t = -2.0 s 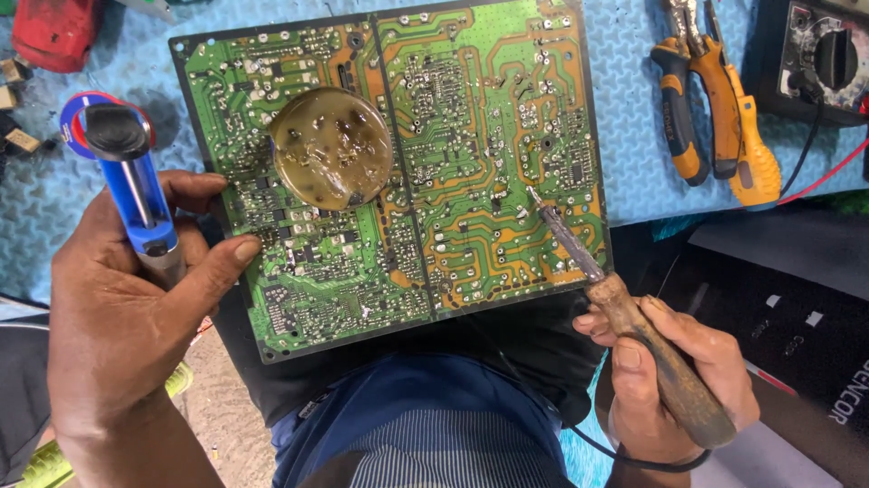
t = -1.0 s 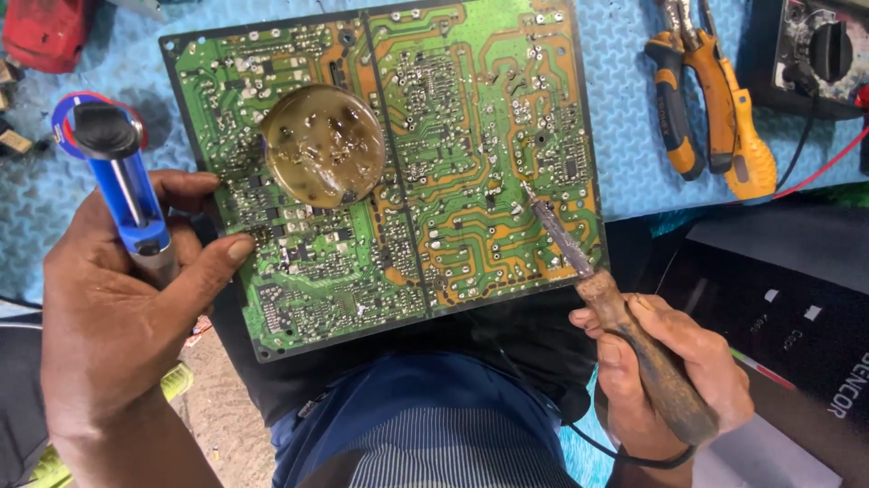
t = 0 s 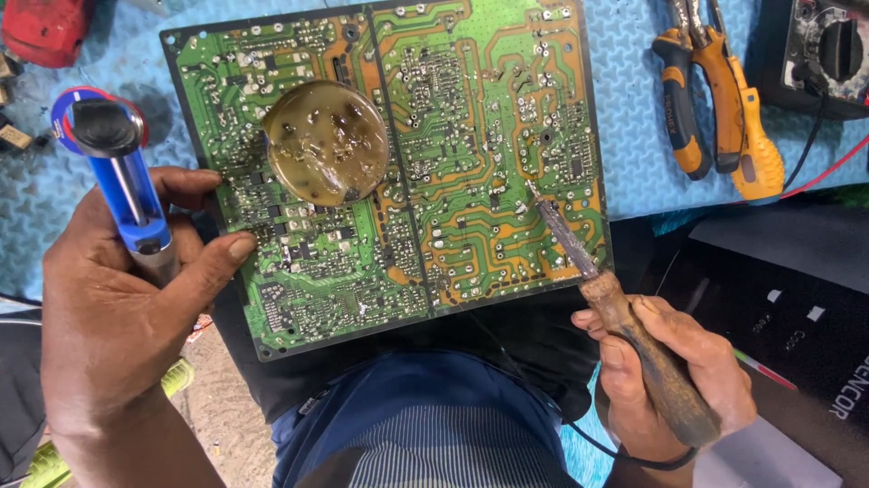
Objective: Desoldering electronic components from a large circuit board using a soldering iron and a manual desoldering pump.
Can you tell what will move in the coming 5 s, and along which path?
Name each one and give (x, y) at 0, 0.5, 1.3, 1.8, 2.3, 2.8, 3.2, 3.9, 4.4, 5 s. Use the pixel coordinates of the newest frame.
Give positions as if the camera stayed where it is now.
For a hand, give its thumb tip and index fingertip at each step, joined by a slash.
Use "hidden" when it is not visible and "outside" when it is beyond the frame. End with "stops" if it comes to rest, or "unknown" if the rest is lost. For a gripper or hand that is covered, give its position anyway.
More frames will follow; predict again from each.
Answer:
blue and silver desoldering pump: (133, 209) (137, 208) (138, 209) (138, 209) (139, 209) (137, 209) (96, 229) (7, 424) (397, 486) (525, 380)
left hand: (243, 239)/(208, 184) (243, 239)/(209, 184) (244, 241)/(210, 186) (243, 242)/(209, 184) (244, 241)/(210, 183) (242, 240)/(207, 183) (76, 216)/(145, 184) outside/(47, 447) outside (530, 440)/(522, 333)
right hand: (606, 338)/(595, 321) (612, 343)/(628, 308) (611, 346)/(595, 328) (615, 345)/(640, 315) (618, 342)/(601, 330) (619, 343)/(621, 315) (610, 346)/(645, 313) (607, 347)/(641, 325) (599, 343)/(630, 322) (594, 348)/(635, 320)

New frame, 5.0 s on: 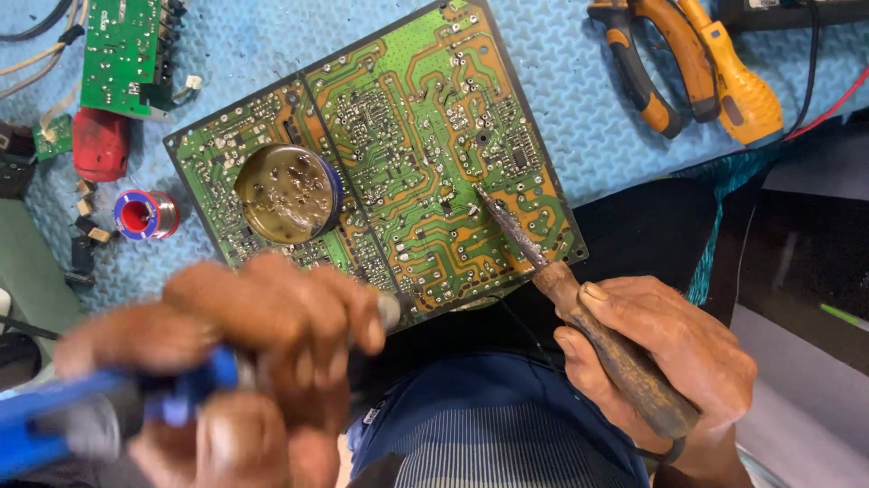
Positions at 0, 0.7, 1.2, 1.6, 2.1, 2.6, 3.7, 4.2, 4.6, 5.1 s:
wooden-handled soldering iron: (578, 304) (576, 305) (579, 307) (645, 327) (587, 301) (588, 297) (599, 292) (611, 281) (608, 289) (615, 285)
blue and silver desoldering pump: (190, 384) (353, 136) (412, 139) (294, 147) (121, 344) (114, 330) (111, 265) (114, 263) (115, 262) (122, 265)
left hand: (187, 424)/(193, 351) (429, 167)/(408, 82) (483, 175)/(472, 98) (349, 213)/(333, 173) (126, 352)/(123, 356) (55, 328)/(66, 332) (65, 262)/(116, 251) (69, 258)/(111, 248) (68, 261)/(113, 254) (81, 252)/(121, 255)
right hand: (558, 339)/(589, 306) (556, 345)/(583, 305) (560, 345)/(585, 304) (630, 366)/(650, 318) (575, 337)/(603, 307) (577, 327)/(606, 297) (586, 319)/(584, 306) (611, 315)/(631, 267) (600, 327)/(589, 294) (619, 325)/(629, 270)

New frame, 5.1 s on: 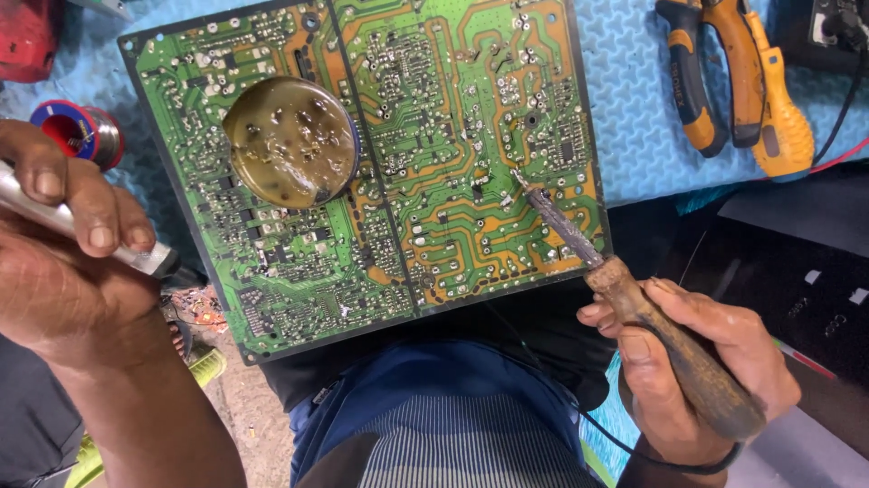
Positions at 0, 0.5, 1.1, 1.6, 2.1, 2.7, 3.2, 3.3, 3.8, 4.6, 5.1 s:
wooden-handled soldering iron: (634, 298) (621, 304) (622, 301) (619, 304) (615, 304) (620, 303) (624, 307) (613, 305) (625, 301) (635, 292) (624, 297)
right hand: (633, 339)/(650, 285) (609, 342)/(645, 306) (613, 343)/(624, 303) (612, 349)/(643, 301) (607, 348)/(637, 305) (603, 327)/(597, 319) (605, 333)/(600, 321) (598, 331)/(589, 315) (618, 346)/(627, 297) (632, 329)/(655, 284) (622, 332)/(639, 290)

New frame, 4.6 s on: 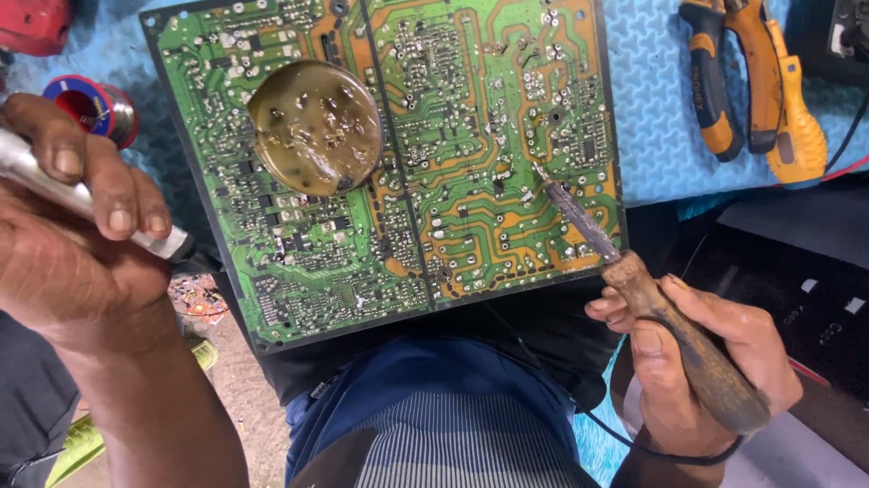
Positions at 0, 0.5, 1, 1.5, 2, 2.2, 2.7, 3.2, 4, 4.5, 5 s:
wooden-handled soldering iron: (648, 294) (637, 299) (645, 296) (642, 304) (625, 310) (619, 313) (629, 307) (630, 310) (626, 311) (633, 316) (631, 320)
blue and silver desoldering pump: (41, 172) (41, 177) (42, 171) (41, 170) (39, 173) (41, 171) (40, 172) (41, 178) (71, 368) outside outside
left hand: outside/(47, 162) outside/(48, 167) outside/(48, 162) outside/(45, 159) outside/(48, 162) outside/(50, 161) outside/(48, 163) outside/(46, 166) outside outside outside
right hand: (644, 330)/(667, 287) (635, 333)/(652, 292) (644, 336)/(664, 294) (636, 345)/(651, 300) (606, 344)/(648, 317) (600, 343)/(639, 325) (613, 348)/(646, 309) (623, 349)/(651, 304) (612, 355)/(651, 308) (611, 354)/(650, 323) (601, 356)/(641, 331)

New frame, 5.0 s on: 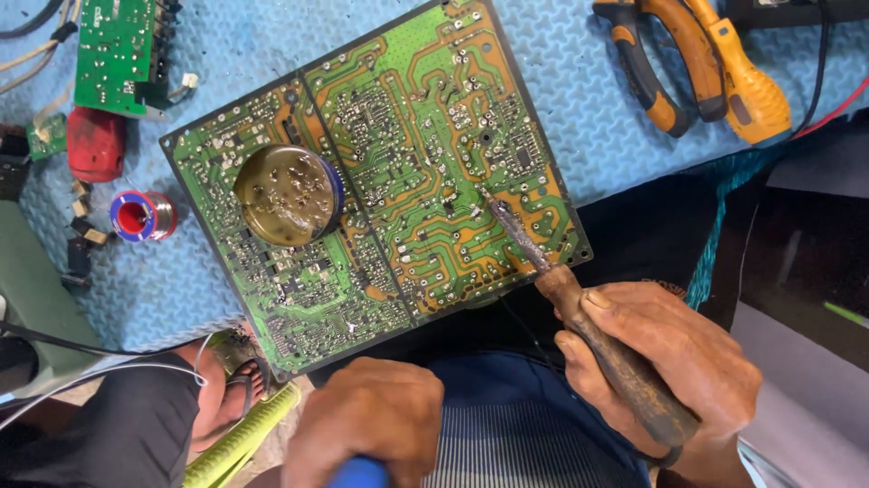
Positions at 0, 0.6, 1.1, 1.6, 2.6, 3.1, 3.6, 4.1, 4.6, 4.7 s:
wooden-handled soldering iron: (581, 308) (579, 311) (581, 311) (620, 340) (591, 303) (590, 292) (582, 301) (590, 293) (600, 282) (601, 280)
blue and silver desoldering pump: (360, 474) (332, 166) (425, 125) (446, 102) (78, 324) (97, 260) (109, 246) (115, 240) stops
left hand: (364, 481)/(396, 486) (420, 183)/(383, 126) (492, 149)/(472, 89) (523, 143)/(527, 102) outside/(41, 317) (59, 248)/(90, 208) (139, 218)/(109, 203) (184, 209)/(113, 196) (174, 212)/(109, 198) (169, 212)/(107, 197)
right hand: (561, 346)/(588, 317) (550, 347)/(587, 316) (552, 346)/(590, 320) (579, 370)/(627, 347) (585, 345)/(599, 295) (594, 328)/(620, 281) (578, 335)/(607, 301) (588, 333)/(622, 286) (606, 313)/(628, 269) (607, 312)/(631, 268)

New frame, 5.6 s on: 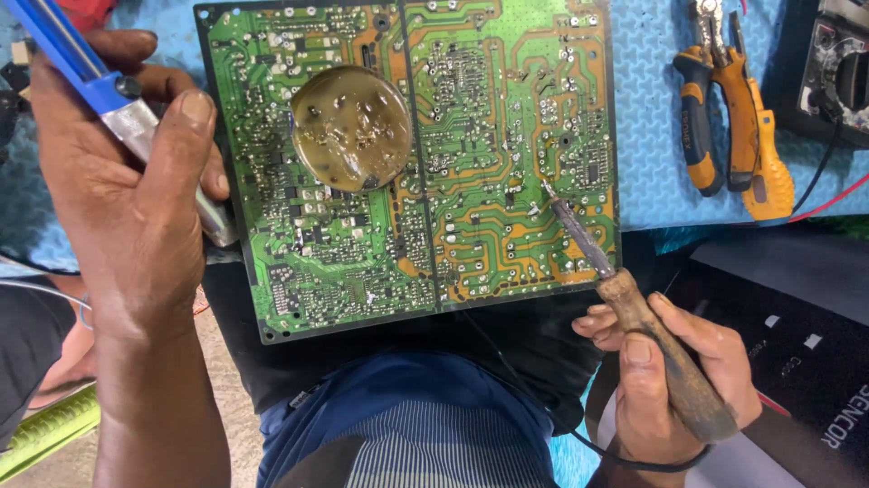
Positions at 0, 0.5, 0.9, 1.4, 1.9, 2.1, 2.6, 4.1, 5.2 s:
blue and silver desoldering pump: (119, 108) (123, 107) (131, 120) (138, 119) (138, 119) (145, 123) (140, 125) (135, 134) (136, 132)
left hand: (197, 95)/(143, 52) (216, 106)/(146, 57) (228, 114)/(154, 67) (234, 120)/(161, 66) (218, 110)/(161, 67) (209, 101)/(168, 71) (183, 98)/(163, 70) (128, 108)/(145, 68) (131, 111)/(146, 68)
right hand: (640, 344)/(664, 298) (647, 345)/(626, 316) (642, 351)/(672, 316) (637, 341)/(665, 305) (622, 347)/(659, 320) (618, 351)/(657, 323) (616, 351)/(656, 325) (621, 344)/(658, 319) (619, 341)/(658, 320)

